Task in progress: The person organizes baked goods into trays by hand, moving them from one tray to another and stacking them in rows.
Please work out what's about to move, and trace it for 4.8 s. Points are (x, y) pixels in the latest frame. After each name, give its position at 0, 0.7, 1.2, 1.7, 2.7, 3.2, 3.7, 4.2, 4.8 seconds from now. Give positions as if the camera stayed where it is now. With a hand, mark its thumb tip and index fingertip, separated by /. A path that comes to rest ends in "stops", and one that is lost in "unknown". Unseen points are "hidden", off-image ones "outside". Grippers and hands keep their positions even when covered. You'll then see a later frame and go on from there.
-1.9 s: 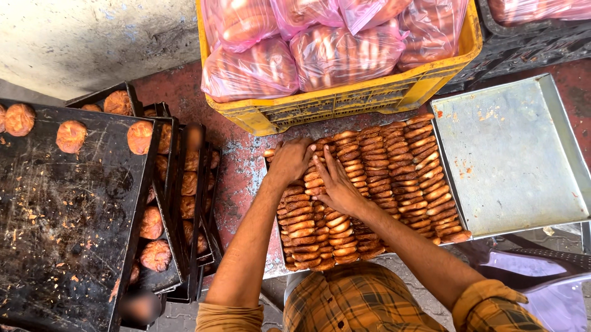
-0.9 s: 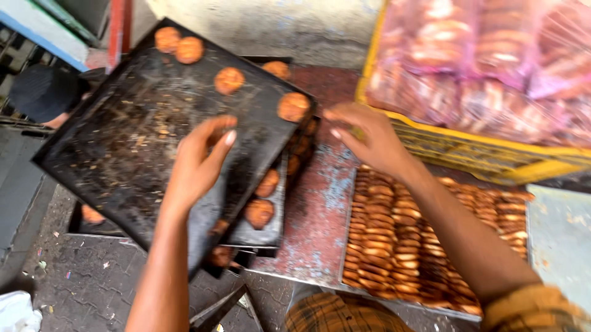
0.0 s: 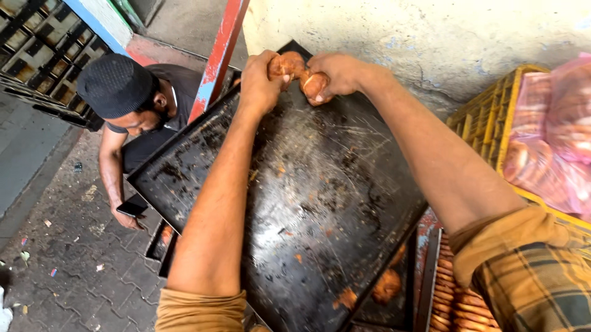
black baking tray with crumbs: (291, 189) (291, 189) (291, 189) (291, 189) (291, 189) (291, 189) (291, 189) (291, 189) (307, 171)
small bunch of four golden buns: (299, 76) (337, 132) (456, 241) outside (495, 320) (490, 315) (487, 311) (487, 311) hidden
left hand: (286, 79)/(277, 60) (317, 111)/(305, 85) (416, 205)/(441, 201) outside outside/(521, 298) (496, 331)/(498, 293) (488, 321)/(509, 297) outside/(468, 313) (292, 293)/(283, 282)
right hand: (320, 103)/(310, 76) (350, 174)/(353, 143) (460, 274)/(480, 213) outside (487, 330)/(512, 296) (486, 330)/(518, 300) (479, 324)/(502, 296) outside/(522, 307) (453, 158)/(459, 147)

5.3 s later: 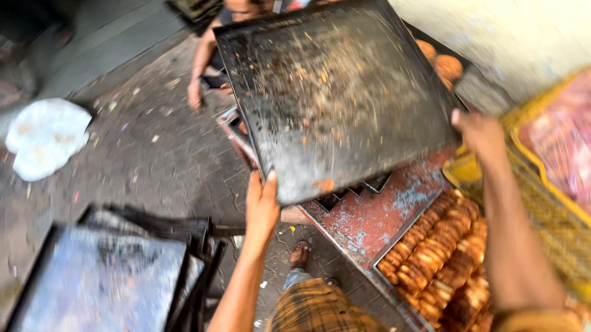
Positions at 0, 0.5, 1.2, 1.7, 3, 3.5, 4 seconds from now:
black baking tray with crumbs: (332, 97) (145, 217) (102, 279) (102, 279) hidden hidden hidden
stack of golden buns: hidden (368, 126) (368, 126) (368, 126) (367, 145) (379, 135) (378, 125)
left hand: (272, 178)/(270, 167) outside/(134, 326) outside (312, 177)/(310, 153) (357, 152)/(366, 130) (363, 134)/(366, 115) (365, 126)/(375, 103)
right hand: (456, 116)/(461, 128) (272, 178)/(290, 185) (233, 240)/(251, 237) (363, 160)/(379, 156) (370, 167)/(388, 157) (374, 160)/(395, 145) (372, 148)/(397, 125)

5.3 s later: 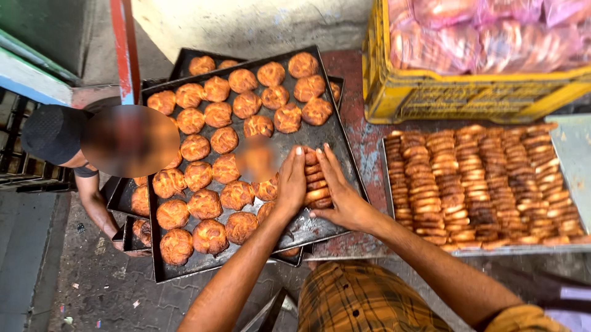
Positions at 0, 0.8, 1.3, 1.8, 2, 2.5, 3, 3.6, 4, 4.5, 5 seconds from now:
stack of golden buns: (316, 179) (449, 200) (469, 222) (457, 219) (456, 221) (461, 223) (459, 222) (454, 213) (454, 213) hidden hidden
stack of golden buns: hidden hidden hidden hidden hidden hidden hidden (256, 209) (256, 209) (246, 198) (227, 202)
left hand: (299, 149)/(312, 156) (424, 161)/(430, 157) (456, 201)/(453, 193) (474, 228)/(444, 191) (472, 243)/(450, 198) (469, 250)/(451, 200) (465, 241)/(454, 200) (449, 227)/(407, 191) (315, 218)/(307, 200) (270, 215)/(248, 197) (250, 218)/(222, 207)
right hand: (309, 214)/(321, 147) (424, 247)/(441, 168) (463, 256)/(455, 206) (445, 257)/(455, 196) (452, 263)/(453, 197) (454, 270)/(467, 203) (459, 272)/(464, 206) (451, 243)/(470, 191) (412, 163)/(404, 147) (266, 178)/(235, 177) (252, 187)/(229, 180)

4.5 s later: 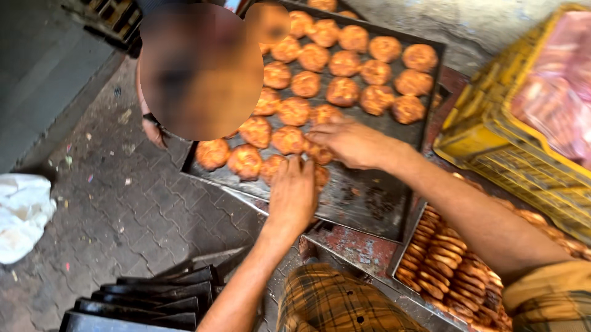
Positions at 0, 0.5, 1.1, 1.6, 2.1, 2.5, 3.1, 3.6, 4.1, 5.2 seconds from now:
stack of golden buns: (309, 159) (293, 152) (272, 145) (265, 151) (237, 137) (240, 140) (327, 166) (347, 167) (343, 171) (532, 270)
left hand: (316, 186)/(307, 159) (301, 179)/(281, 154) (281, 170)/(259, 155) (274, 177)/(252, 149) (253, 166)/(219, 145) (260, 171)/(228, 143) (312, 166)/(301, 128) (329, 126)/(341, 125) (336, 129)/(346, 132) (532, 238)/(532, 233)
right hand: (332, 152)/(306, 134) (315, 152)/(298, 133) (302, 155)/(292, 138) (301, 164)/(272, 139) (264, 139)/(236, 109) (266, 146)/(247, 117) (355, 206)/(344, 160) (332, 203)/(355, 141) (334, 207)/(353, 140) (508, 286)/(543, 245)

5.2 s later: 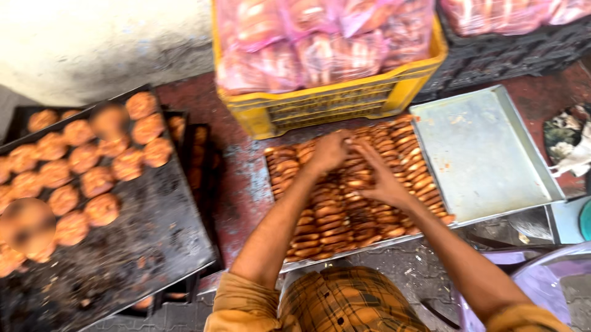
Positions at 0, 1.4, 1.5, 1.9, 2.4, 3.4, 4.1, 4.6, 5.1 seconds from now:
stack of golden buns: (353, 171) (336, 162) (336, 160) (335, 162) (338, 159) (334, 161) stops
left hand: (351, 141)/(352, 136) (340, 142)/(327, 124) (339, 148)/(331, 130) (331, 166)/(335, 139) (325, 164)/(330, 149) (340, 180)/(333, 153) (340, 180)/(328, 149) (334, 176)/(319, 149) (237, 233)/(241, 220)
right hand: (350, 195)/(352, 144) (339, 187)/(344, 155) (337, 186)/(345, 155) (341, 188)/(346, 156) (345, 185)/(345, 161) (336, 184)/(341, 153) (340, 184)/(345, 149) (340, 185)/(350, 147) (327, 148)/(328, 133)

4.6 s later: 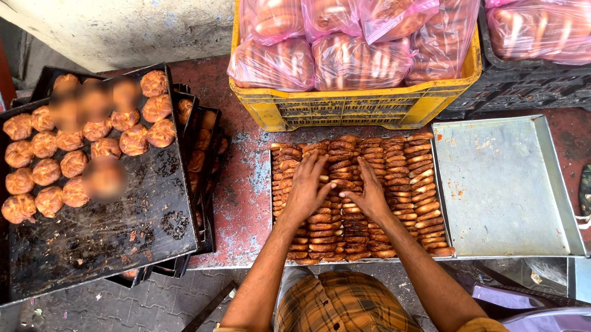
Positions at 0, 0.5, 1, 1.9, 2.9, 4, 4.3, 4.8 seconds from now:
stack of golden buns: (61, 190) (61, 190) (61, 190) (72, 164) (37, 159) (59, 186) (88, 203) (106, 206)
left hand: (334, 184)/(324, 154) (221, 227)/(227, 215) (88, 174)/(71, 160) (83, 184)/(57, 163) (62, 181)/(33, 155) (72, 194)/(43, 164) (102, 197)/(80, 169) (78, 175)/(96, 168)
right hand: (340, 194)/(359, 156) (330, 157)/(334, 142) (109, 171)/(96, 158) (116, 151)/(95, 140) (70, 150)/(44, 119) (113, 203)/(84, 167) (134, 227)/(102, 195) (135, 233)/(96, 174)

